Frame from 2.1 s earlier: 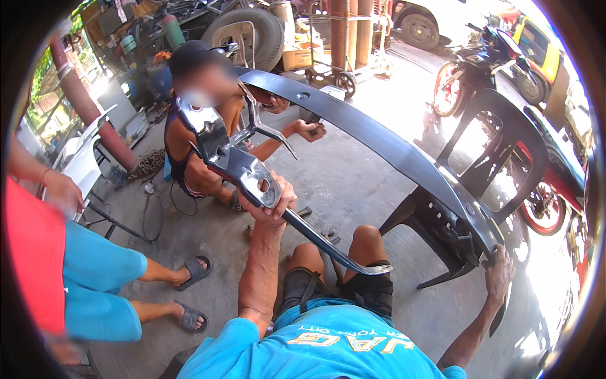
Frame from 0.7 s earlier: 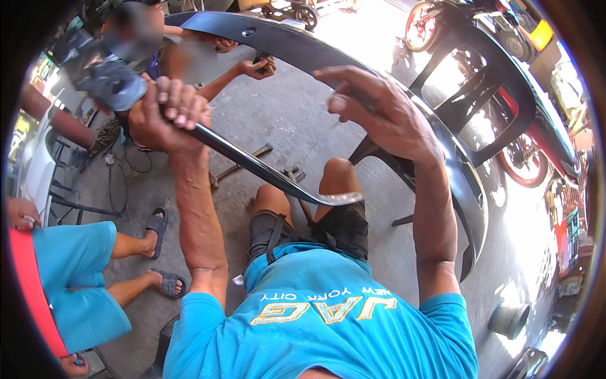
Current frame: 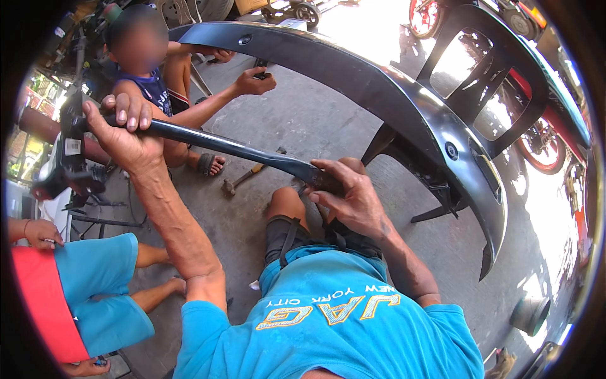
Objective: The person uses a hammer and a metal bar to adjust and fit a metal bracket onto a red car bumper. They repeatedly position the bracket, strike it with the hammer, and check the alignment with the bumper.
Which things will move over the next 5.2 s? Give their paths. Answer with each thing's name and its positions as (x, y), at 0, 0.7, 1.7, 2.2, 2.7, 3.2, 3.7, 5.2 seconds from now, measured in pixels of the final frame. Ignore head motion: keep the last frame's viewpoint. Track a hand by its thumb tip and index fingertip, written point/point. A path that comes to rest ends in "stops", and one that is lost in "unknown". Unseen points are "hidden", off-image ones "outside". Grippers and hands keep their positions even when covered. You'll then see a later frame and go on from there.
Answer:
black metal bracket with long bar: (102, 117) (96, 90) (339, 158) (305, 142) (291, 136) (285, 139) (281, 140) hidden
left hand: (86, 104)/(109, 104) (101, 69)/(132, 81) (313, 140)/(308, 135) (290, 124)/(284, 120) (278, 121)/(271, 119) (274, 123)/(269, 123) (267, 123)/(264, 124) (150, 50)/(149, 34)
right hand: (310, 197)/(311, 166) (327, 173)/(315, 202) (421, 152)/(383, 121) (356, 181)/(358, 148) (357, 199)/(364, 172) (379, 183)/(389, 164) (374, 195)/(378, 175) (392, 228)/(392, 224)

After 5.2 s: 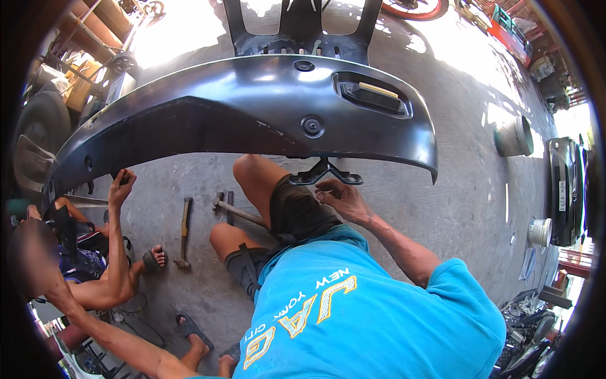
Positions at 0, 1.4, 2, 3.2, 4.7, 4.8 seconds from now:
long dark metal car bumper: (227, 106) (195, 118) (179, 104) (172, 104) (162, 85) (160, 91)
left hand: (40, 251)/(29, 244) (205, 141)/(215, 135) (202, 125)/(214, 117) (205, 117)/(219, 111) (223, 71)/(240, 77) (215, 79)/(233, 83)
right hand: (318, 195)/(317, 188) (314, 163)/(319, 149) (324, 133)/(327, 133) (340, 124)/(336, 113) (348, 81)/(350, 82) (342, 86)/(343, 87)

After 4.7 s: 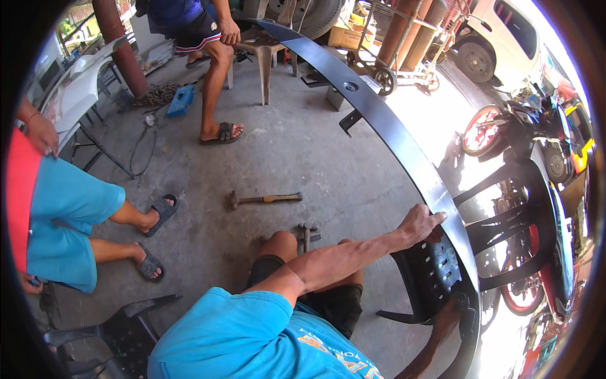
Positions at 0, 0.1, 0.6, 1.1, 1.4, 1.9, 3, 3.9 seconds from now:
long dark metal car bumper: (409, 152) (404, 151) (387, 147) (398, 136) (396, 138) (399, 134) (417, 140) (448, 180)
left hand: (445, 213)/(440, 225) (440, 211)/(436, 223) (415, 206)/(417, 213) (436, 190)/(431, 204) (431, 192)/(429, 204) (458, 173)/(440, 186) (304, 224)/(300, 225) (267, 230)/(265, 232)
right hand: (455, 294)/(452, 294) (450, 292)/(446, 291) (421, 295)/(431, 284) (450, 278)/(442, 288) (446, 278)/(441, 284) (479, 260)/(475, 276) (506, 213)/(495, 236) (505, 201)/(496, 217)

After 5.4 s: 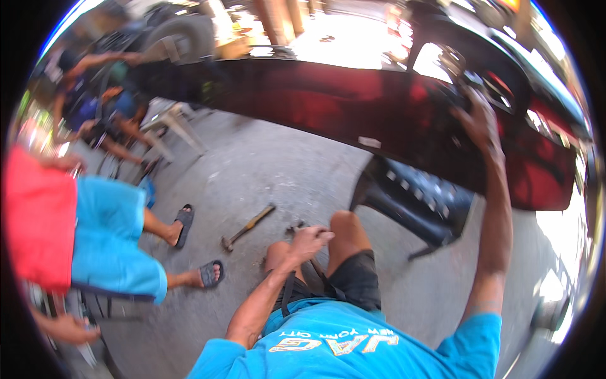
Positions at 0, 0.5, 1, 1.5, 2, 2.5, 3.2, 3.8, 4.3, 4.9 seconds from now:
long dark metal car bumper: (355, 106) (313, 101) (314, 103) (297, 96) (277, 85) (322, 101) (60, 162) stops
left hand: (331, 235)/(327, 232) (327, 223)/(323, 215) (249, 240)/(245, 239) (239, 227)/(230, 221) (247, 261)/(235, 253) (250, 283)/(248, 288) (239, 375)/outside outside outside outside
right hand: (455, 109)/(462, 88) (457, 109)/(461, 93) (460, 107)/(462, 92) (460, 104)/(465, 86) (463, 99)/(469, 78) (477, 126)/(482, 108) (349, 297)/(349, 280) (168, 282)/(178, 273) (126, 276)/(138, 278) (114, 320)/(122, 317)

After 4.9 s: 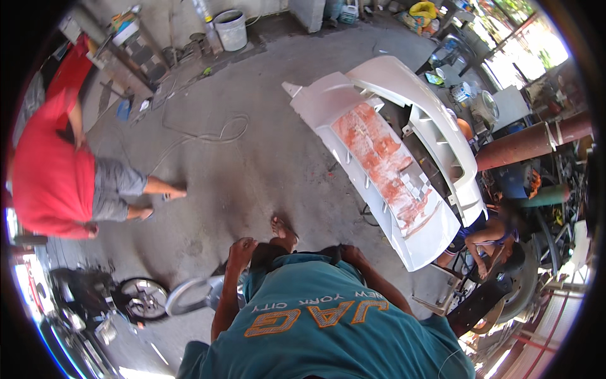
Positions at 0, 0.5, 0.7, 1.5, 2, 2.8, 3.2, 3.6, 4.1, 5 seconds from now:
left hand: (255, 242)/(251, 240) (204, 189)/(200, 188) (195, 173)/(191, 172) (179, 135)/(177, 141) (182, 86)/(183, 91) (272, 32)/(270, 34) (316, 29)/(313, 31) (344, 32)/(341, 33) (390, 57)/(399, 67) (343, 49)/(348, 59)
right hand: (336, 250)/(337, 250) (273, 174)/(274, 176) (262, 155)/(263, 155) (261, 105)/(262, 104) (234, 87)/(242, 88) (279, 63)/(286, 65) (313, 49)/(312, 55) (309, 49)/(304, 60) (273, 49)/(269, 52) (290, 46)/(286, 48)

